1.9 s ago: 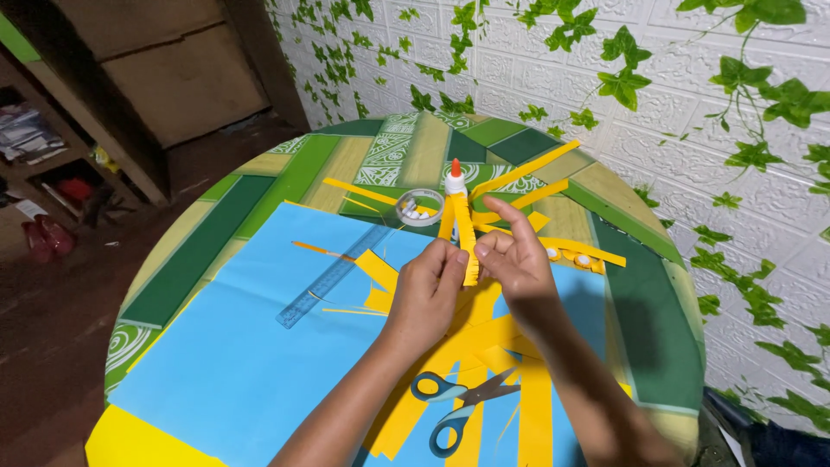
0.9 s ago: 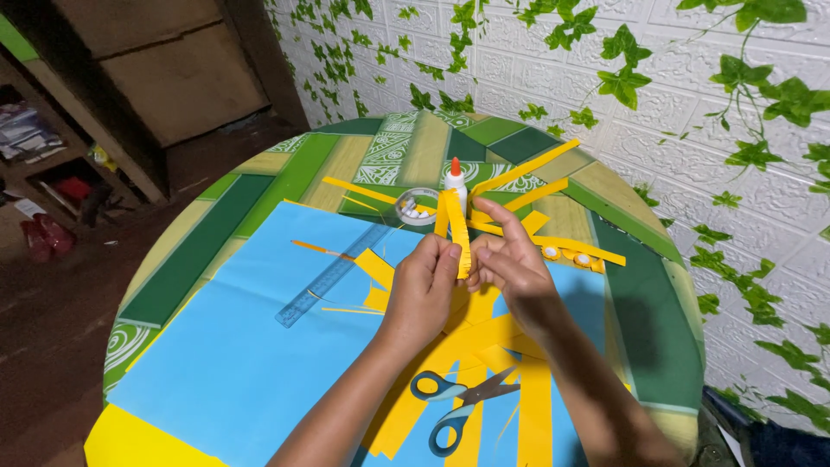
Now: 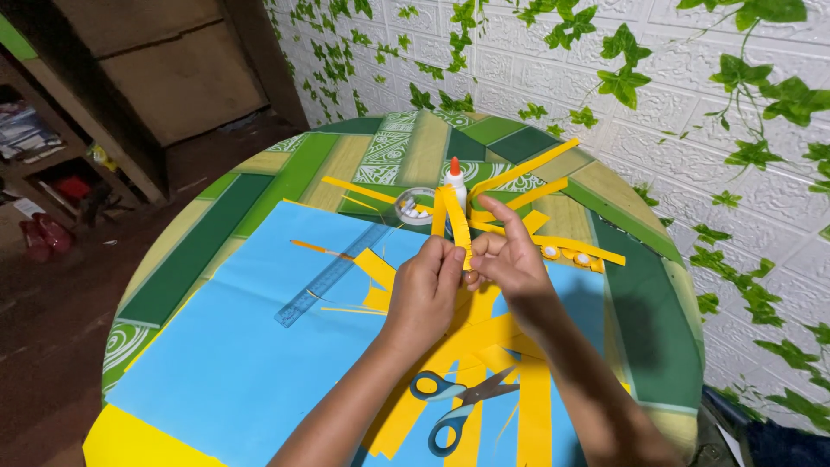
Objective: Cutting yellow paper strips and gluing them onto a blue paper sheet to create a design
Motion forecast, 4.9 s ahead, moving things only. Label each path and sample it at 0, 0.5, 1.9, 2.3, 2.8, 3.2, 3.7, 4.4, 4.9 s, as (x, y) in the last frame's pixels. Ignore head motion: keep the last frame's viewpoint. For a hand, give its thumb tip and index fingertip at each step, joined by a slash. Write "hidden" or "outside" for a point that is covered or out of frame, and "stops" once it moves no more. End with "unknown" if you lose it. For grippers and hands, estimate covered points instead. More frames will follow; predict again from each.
blue-handled scissors: (467, 397) (467, 397) (467, 397) (467, 397) (469, 394) (450, 376) (469, 308) (482, 281) (467, 282)
long fringed yellow paper strip: (458, 222) (456, 222) (548, 247) (548, 246) (555, 244) (558, 242) (563, 242) (560, 248) (550, 256)
left hand: (455, 247)/(457, 271) (454, 245)/(456, 270) (451, 361)/(457, 358) (434, 396)/(452, 376) (452, 424)/(453, 385) (417, 419)/(432, 375) (483, 349)/(467, 321) (489, 324)/(488, 293) (489, 323)/(479, 292)
right hand: (475, 257)/(481, 202) (469, 264)/(478, 202) (498, 240)/(490, 223) (497, 236)/(490, 218) (506, 234)/(501, 220) (512, 230)/(507, 217) (513, 230)/(514, 215) (506, 239)/(508, 225) (487, 247)/(495, 236)

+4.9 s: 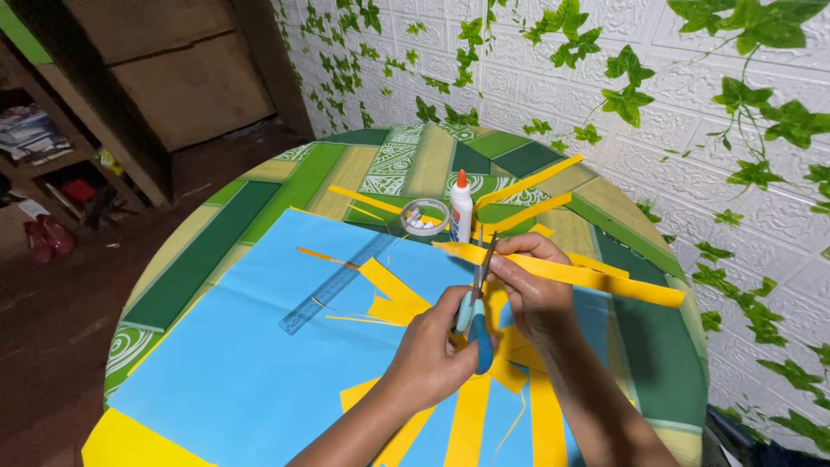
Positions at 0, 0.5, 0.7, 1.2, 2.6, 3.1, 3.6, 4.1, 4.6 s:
left hand: (495, 337)/(485, 306) (496, 337)/(486, 313) (494, 337)/(484, 316) (493, 337)/(477, 329) (494, 341)/(474, 332) (492, 343)/(468, 338) stops

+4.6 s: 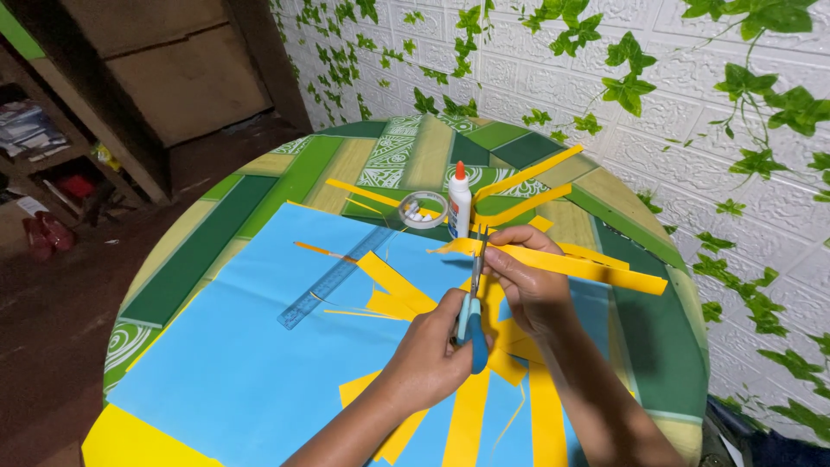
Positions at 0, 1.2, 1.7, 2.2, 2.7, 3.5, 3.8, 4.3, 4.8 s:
left hand: (492, 336)/(465, 330) (487, 336)/(464, 328) (476, 338)/(463, 330) (477, 341)/(460, 329) (472, 339)/(457, 330) (487, 341)/(467, 331) (485, 340)/(463, 330) stops

